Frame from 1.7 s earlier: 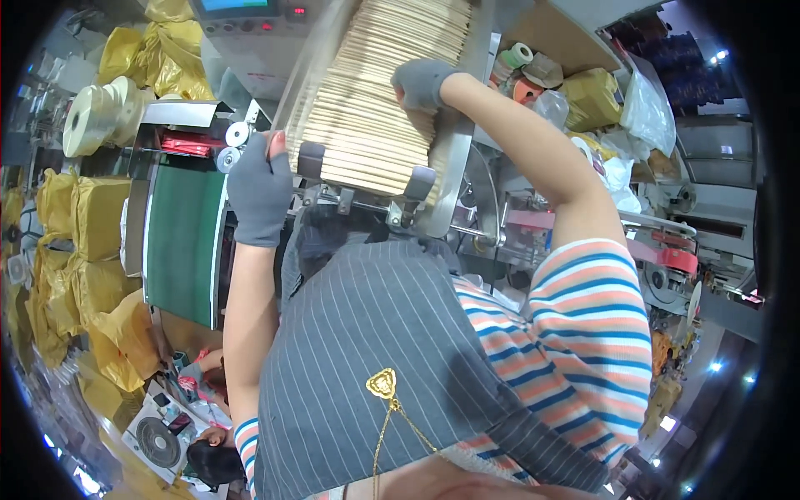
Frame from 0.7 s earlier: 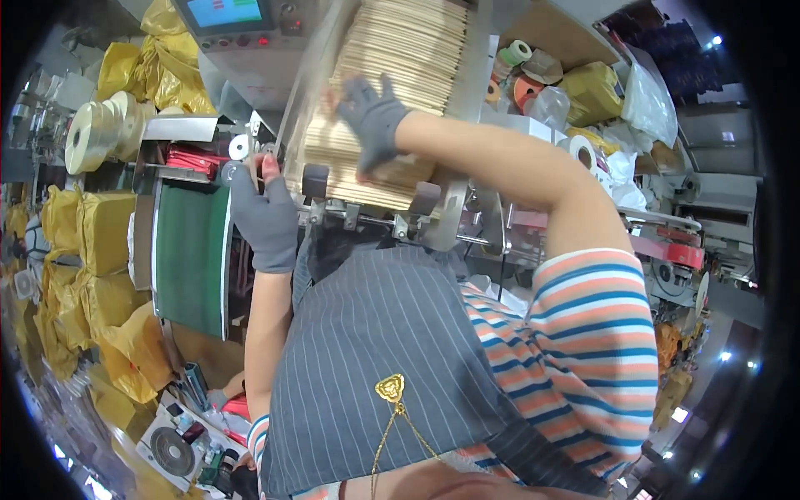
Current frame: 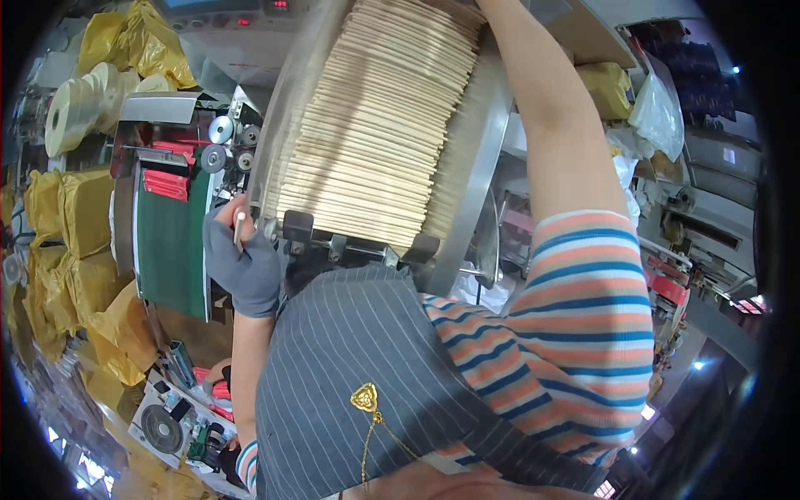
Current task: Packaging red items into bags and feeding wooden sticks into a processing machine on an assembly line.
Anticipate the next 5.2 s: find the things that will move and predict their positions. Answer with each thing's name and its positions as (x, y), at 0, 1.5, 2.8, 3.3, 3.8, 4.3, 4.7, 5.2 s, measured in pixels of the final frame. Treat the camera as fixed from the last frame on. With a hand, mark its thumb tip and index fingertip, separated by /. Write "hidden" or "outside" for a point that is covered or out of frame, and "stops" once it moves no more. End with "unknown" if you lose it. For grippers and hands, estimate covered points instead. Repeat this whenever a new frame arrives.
small bunch of wooden sticks: (239, 229) (235, 209) (197, 255) (239, 179) (239, 205) (245, 200) (249, 171) (224, 225)
left hand: (241, 210)/(241, 198) (243, 204)/(238, 192) (171, 234)/(198, 209) (247, 193)/(240, 181) (243, 207)/(239, 185) (248, 208)/(241, 190) (252, 190)/(242, 178) (232, 239)/(249, 212)
right hand: outside outside (281, 259)/(272, 232) (359, 145)/(329, 54) outside (371, 69)/(368, 45) (365, 145)/(369, 136) (292, 268)/(283, 248)

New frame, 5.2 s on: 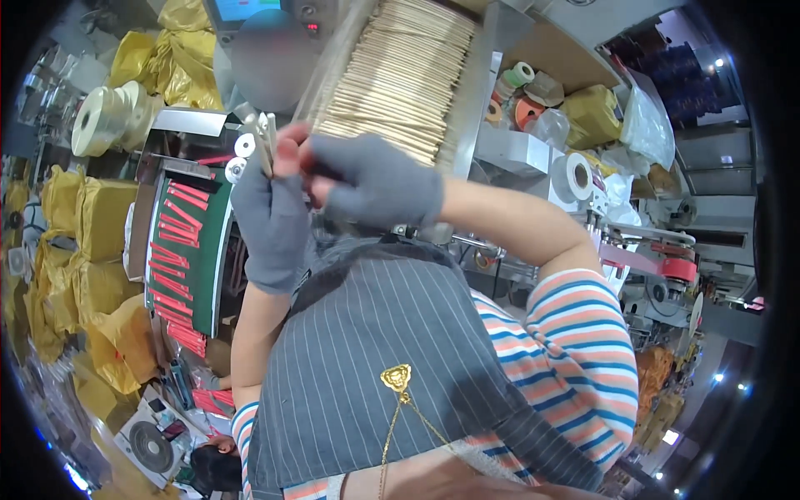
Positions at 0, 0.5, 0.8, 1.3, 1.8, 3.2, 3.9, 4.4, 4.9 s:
small bunch of wooden sticks: (268, 144) (269, 139) (270, 157) (264, 171) (272, 156) (237, 157) (273, 152) (269, 169) (278, 149)
left hand: (274, 150)/(288, 142) (275, 143)/(273, 136) (276, 156)/(273, 145) (272, 155)/(270, 151) (275, 152)/(274, 140) (253, 149)/(257, 139) (274, 164)/(269, 147) (273, 161)/(269, 153) (280, 151)/(275, 140)
right hand: (318, 185)/(311, 172) (372, 166)/(339, 98) (399, 66)/(394, 15) (420, 25)/outside (406, 31)/(413, 2) (307, 199)/(298, 177) (396, 64)/(406, 6) (422, 24)/outside (409, 36)/(421, 15)

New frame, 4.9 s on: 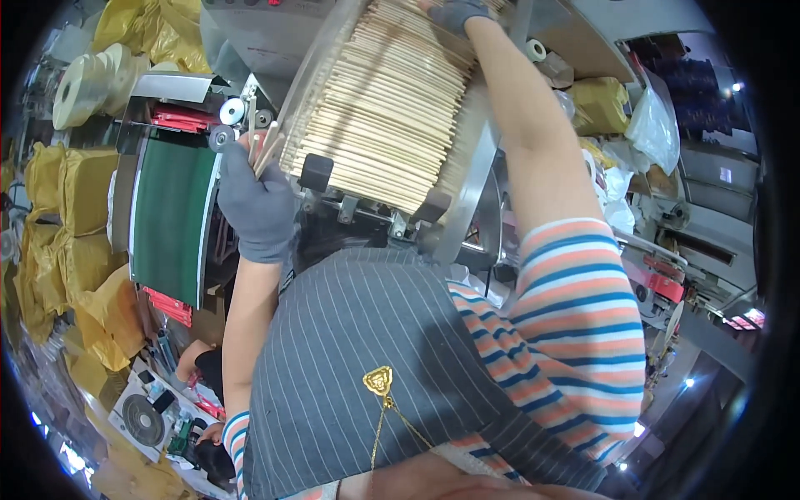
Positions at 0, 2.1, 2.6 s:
small bunch of wooden sticks: (261, 145) (166, 294) hidden
left hand: (264, 147)/(258, 134) (164, 289)/(172, 284) (94, 335)/(96, 336)

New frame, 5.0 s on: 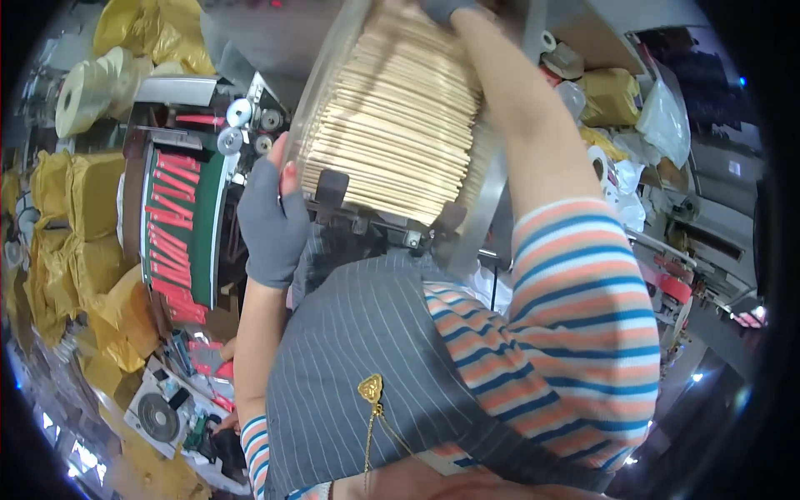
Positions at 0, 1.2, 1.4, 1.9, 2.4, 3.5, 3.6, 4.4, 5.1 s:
left hand: (288, 168)/(285, 135) (273, 172)/(274, 160) (275, 165)/(276, 152) (286, 147)/(285, 139) (289, 142)/(288, 134) (276, 161)/(280, 150) (276, 162)/(280, 151) (284, 145)/(286, 137) (276, 157)/(281, 146)
right hand: outside outside outside (373, 110)/(390, 32) (397, 64)/(394, 12) outside outside (342, 158)/(374, 101) (379, 158)/(354, 60)

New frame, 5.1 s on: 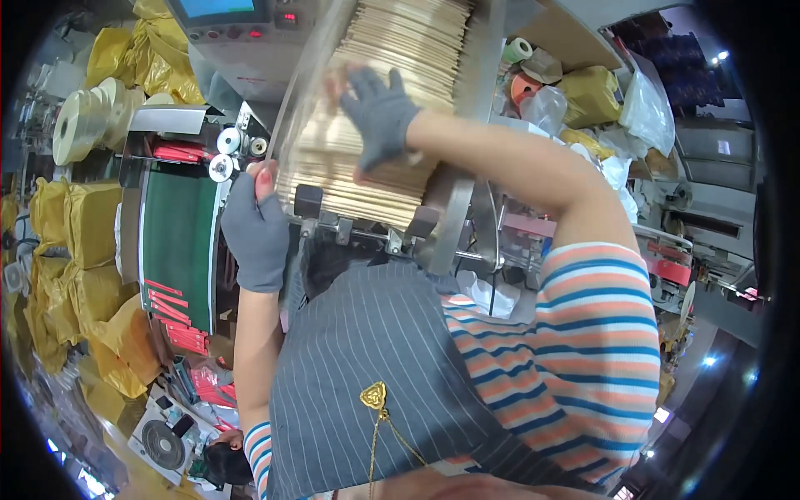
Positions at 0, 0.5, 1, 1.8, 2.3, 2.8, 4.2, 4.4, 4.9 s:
single wooden stick: hidden hidden hidden hidden hidden (265, 226) (248, 246) (254, 241) (245, 205)
left hand: (264, 172)/(269, 163) (268, 174)/(270, 164) (266, 166)/(270, 157) (269, 164)/(274, 158) (270, 161)/(272, 154) (294, 218)/(287, 188) (251, 233)/(278, 219) (257, 229)/(283, 215) (280, 225)/(294, 203)
right hand: (364, 174)/(337, 81) outside (423, 111)/(420, 106) (432, 104)/(425, 96) (422, 93)/(424, 91) (371, 249)/(367, 233) (446, 102)/(446, 90) (431, 126)/(428, 117) (482, 101)/(476, 101)

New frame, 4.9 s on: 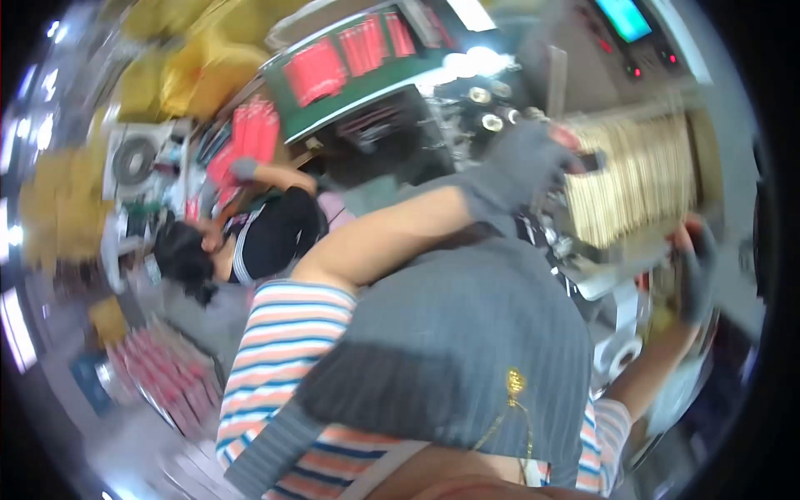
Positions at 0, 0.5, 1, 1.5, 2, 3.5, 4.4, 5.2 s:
single wooden stick: (556, 112) (336, 75) hidden hidden hidden hidden hidden hidden
bundle of red chopstick packets: (316, 71) (316, 71) (287, 95) (328, 57) (313, 69) (313, 68) (360, 50) (324, 32)
left hand: (571, 150)/(574, 151) (356, 87)/(363, 84) (286, 105)/(286, 100) (302, 45)/(306, 43) (274, 127)/(271, 128) (323, 80)/(296, 86) (354, 64)/(329, 66) (337, 63)/(326, 38)
right hand: (682, 230)/(678, 228) (517, 213)/(516, 195) (399, 181)/(403, 180) (358, 132)/(363, 128) (348, 98)/(352, 96) (372, 76)/(387, 66) (400, 37)/(422, 33) (333, 55)/(336, 25)

